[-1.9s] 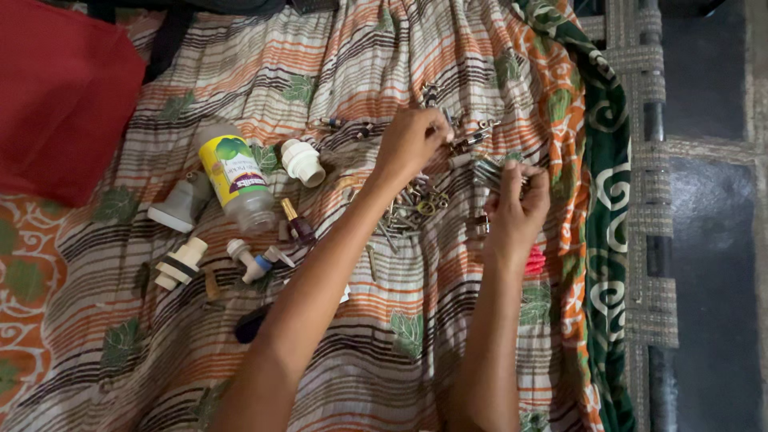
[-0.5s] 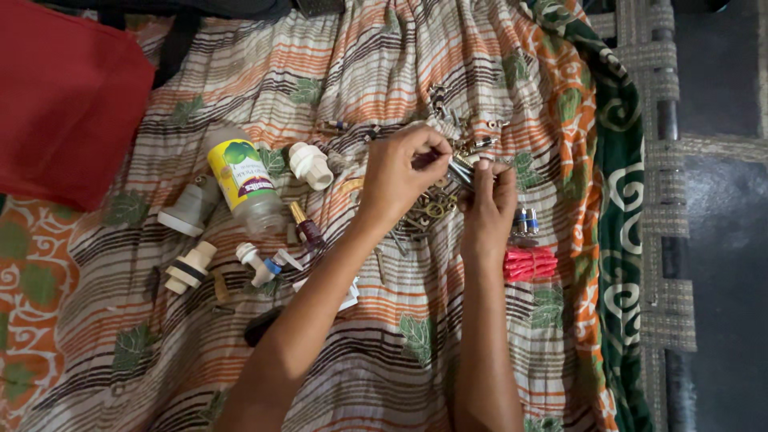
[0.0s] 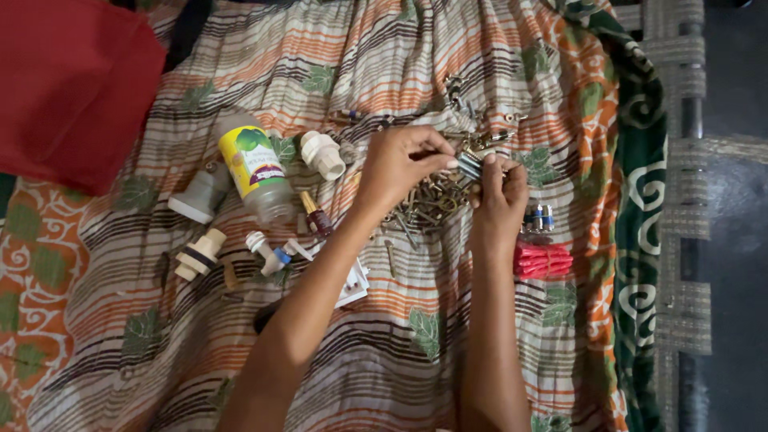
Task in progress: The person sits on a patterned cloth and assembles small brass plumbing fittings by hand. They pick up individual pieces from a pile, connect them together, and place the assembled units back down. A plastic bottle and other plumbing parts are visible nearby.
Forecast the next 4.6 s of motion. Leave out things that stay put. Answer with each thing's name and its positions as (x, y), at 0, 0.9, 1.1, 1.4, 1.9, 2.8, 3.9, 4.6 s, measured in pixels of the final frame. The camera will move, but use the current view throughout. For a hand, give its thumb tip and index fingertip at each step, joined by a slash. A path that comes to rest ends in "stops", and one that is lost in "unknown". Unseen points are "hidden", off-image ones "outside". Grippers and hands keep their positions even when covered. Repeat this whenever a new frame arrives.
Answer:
bundle of long metal bolts: (473, 167) (449, 171) (446, 171) (443, 178) (438, 177) (455, 171) (364, 186) (387, 202)
long silver bolt: hidden (425, 198) (438, 185) (458, 165) (453, 163) (463, 159) hidden hidden
left hand: (455, 161)/(448, 152) (412, 199)/(416, 188) (427, 178)/(433, 170) (443, 163)/(442, 152) (434, 159)/(436, 153) (447, 160)/(453, 148) (377, 176)/(400, 172) (420, 198)/(423, 194)
right hand: (494, 158)/(492, 169) (474, 164)/(469, 172) (466, 162)/(462, 169) (462, 167)/(460, 166) (457, 168)/(450, 163) (476, 165)/(470, 158) (384, 196)/(381, 178) (452, 200)/(403, 175)

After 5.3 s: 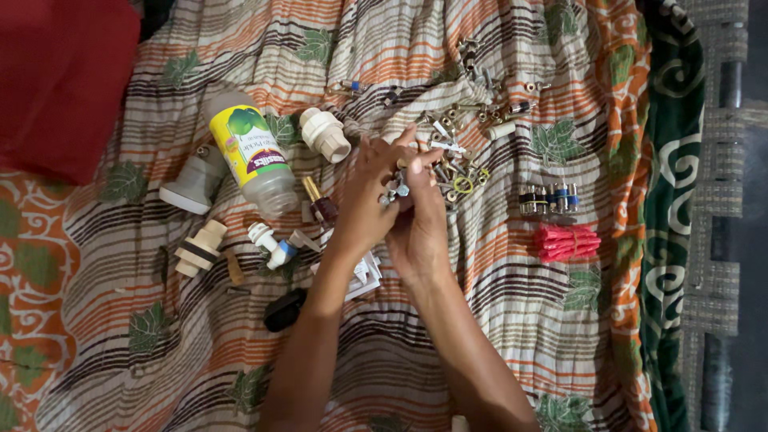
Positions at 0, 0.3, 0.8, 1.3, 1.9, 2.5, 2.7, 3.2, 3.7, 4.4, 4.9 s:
bundle of long metal bolts: (395, 186) (390, 189) (398, 176) (408, 174) (408, 193) (401, 203) (399, 194) (432, 180) (432, 177) (420, 179) (415, 178)
left hand: (402, 195)/(415, 138) (393, 196)/(412, 136) (412, 181)/(429, 162) (408, 170)/(418, 142) (419, 201)/(406, 159) (416, 214)/(386, 120) (415, 207)/(400, 119) (420, 166)/(421, 151) (422, 158)/(416, 153) (408, 150)/(411, 151) (408, 148)/(412, 148)
right hand: (420, 165)/(393, 145) (408, 166)/(390, 149) (400, 169)/(399, 152) (373, 182)/(412, 147) (416, 164)/(423, 160) (395, 180)/(403, 182) (417, 160)/(414, 174) (463, 156)/(450, 167) (459, 157)/(450, 168) (444, 150)/(444, 162) (429, 146)/(429, 150)

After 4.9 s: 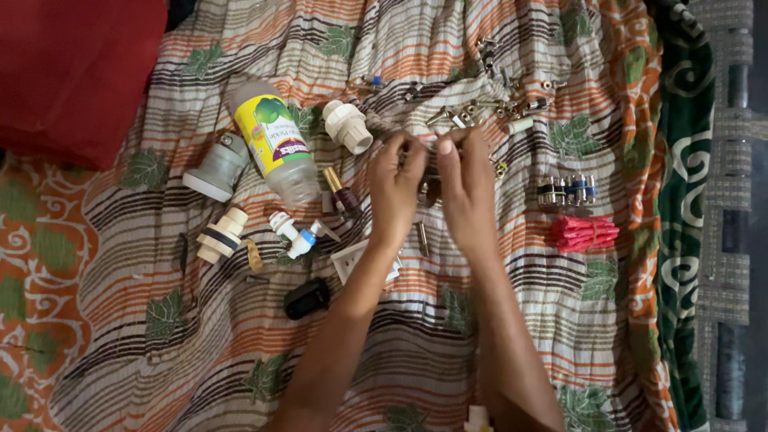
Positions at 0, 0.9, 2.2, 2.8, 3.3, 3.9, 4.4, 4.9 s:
bundle of long metal bolts: (428, 172) (407, 160) (438, 188) (436, 187) (414, 170) (439, 197) (441, 206) (439, 209)
left hand: (422, 142)/(425, 143) (385, 135)/(391, 144) (446, 163)/(435, 157) (438, 161)/(424, 165) (404, 142)/(406, 153) (439, 178)/(430, 181) (452, 184)/(443, 175) (450, 187)/(443, 183)
right hand: (446, 138)/(443, 143) (424, 184)/(435, 173) (483, 152)/(489, 143) (458, 173)/(458, 161) (483, 188)/(485, 172) (471, 176)/(471, 170) (459, 178)/(458, 172) (458, 181)/(460, 175)

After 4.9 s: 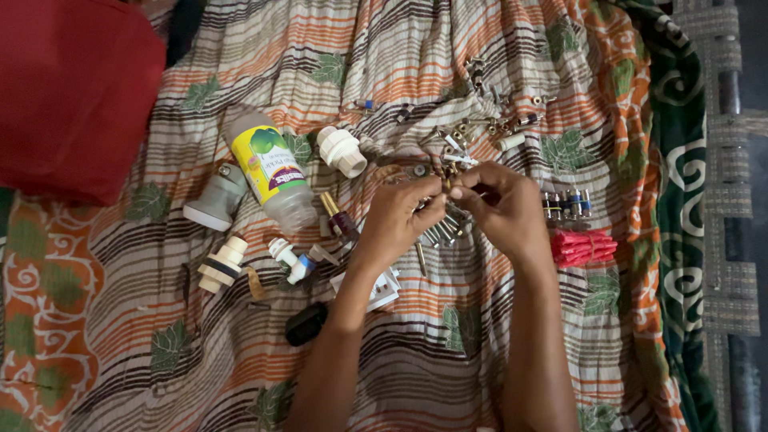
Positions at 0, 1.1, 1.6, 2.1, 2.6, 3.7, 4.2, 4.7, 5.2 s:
bundle of long metal bolts: (437, 224) (423, 209) (438, 224) (439, 228) (433, 223) (442, 234) (416, 203) (432, 203) (444, 183)
yellow rubber band: (452, 175) hidden (523, 170) stops
yellow rubber band: (446, 184) hidden (453, 186) (445, 193) (446, 191) (455, 189) (450, 202) (419, 203) (448, 182)
left hand: (446, 202)/(439, 198) (422, 185)/(408, 186) (445, 198)/(432, 199) (447, 205)/(440, 194) (438, 203)/(431, 190) (447, 208)/(444, 191) (402, 181)/(394, 190) (413, 175)/(409, 188) (427, 189)/(436, 166)
right hand: (454, 195)/(456, 189) (507, 181)/(509, 173) (461, 183)/(458, 178) (448, 195)/(446, 187) (461, 193)/(461, 188) (487, 176)/(473, 184) (432, 240)/(435, 171) (408, 227)/(422, 177) (474, 178)/(459, 159)

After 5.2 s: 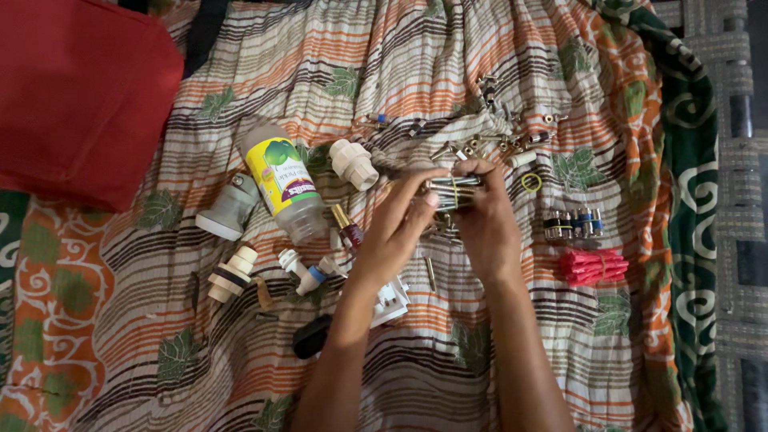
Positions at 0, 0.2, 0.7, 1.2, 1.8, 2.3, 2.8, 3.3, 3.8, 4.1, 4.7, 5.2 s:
bundle of long metal bolts: (451, 192) (457, 192) (468, 185) (485, 185) (477, 181) (484, 177) (476, 179) (475, 183) (474, 178) (479, 184) (464, 188) (462, 195)
yellow rubber band: (455, 192) (458, 191) (467, 185) hidden hidden hidden (474, 183) (474, 184) (474, 180) (478, 188) hidden hidden
left hand: (434, 198)/(443, 176) (437, 195)/(444, 150) (455, 203)/(457, 166) (470, 212)/(461, 165) (461, 215)/(458, 193) (458, 213)/(462, 192) (464, 212)/(460, 185) (469, 214)/(460, 182) (464, 209)/(455, 177) (468, 210)/(465, 181) (439, 210)/(444, 175) (451, 215)/(445, 167)
right hand: (480, 188)/(466, 170) (490, 181)/(472, 176) (471, 193)/(488, 150) (490, 183)/(507, 148) (479, 186)/(499, 137) (479, 182)/(497, 142) (493, 174)/(493, 139) (480, 188)/(496, 145) (502, 171)/(494, 141) (491, 177)/(496, 143) (462, 186)/(471, 160) (470, 187)/(473, 172)

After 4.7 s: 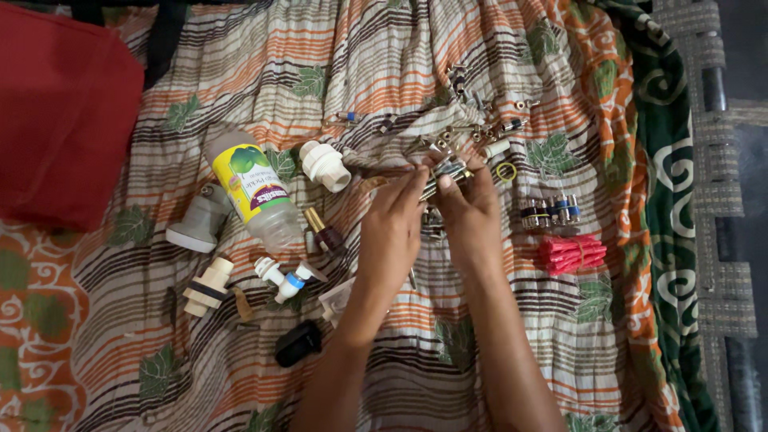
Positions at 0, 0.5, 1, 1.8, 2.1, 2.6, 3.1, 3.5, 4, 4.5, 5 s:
bundle of long metal bolts: (444, 180) (442, 187) (420, 186) (385, 187) (371, 180) (382, 185) (384, 185) (390, 189) (398, 185) (393, 182) (393, 182)
yellow rubber band: hidden hidden hidden (378, 187) (363, 180) (372, 185) (376, 185) (384, 188) hidden hidden hidden
long silver bolt: hidden hidden hidden hidden hidden hidden (467, 168) (421, 197) (404, 190) (408, 181) hidden
left hand: (420, 204)/(423, 168) (431, 209)/(421, 160) (410, 183)/(402, 173) (359, 167)/(365, 177) (343, 162)/(347, 173) (352, 165)/(351, 178) (355, 165)/(357, 176) (365, 169)/(364, 173) (382, 179)/(376, 181) (377, 174)/(365, 179) (378, 174)/(367, 180)
right hand: (442, 178)/(450, 151) (451, 178)/(454, 163) (434, 181)/(431, 170) (437, 167)/(411, 162) (474, 167)/(470, 157) (421, 217)/(442, 193) (478, 172)/(470, 163) (422, 201)/(428, 194) (404, 201)/(409, 189) (418, 194)/(413, 196) (426, 203)/(427, 200)

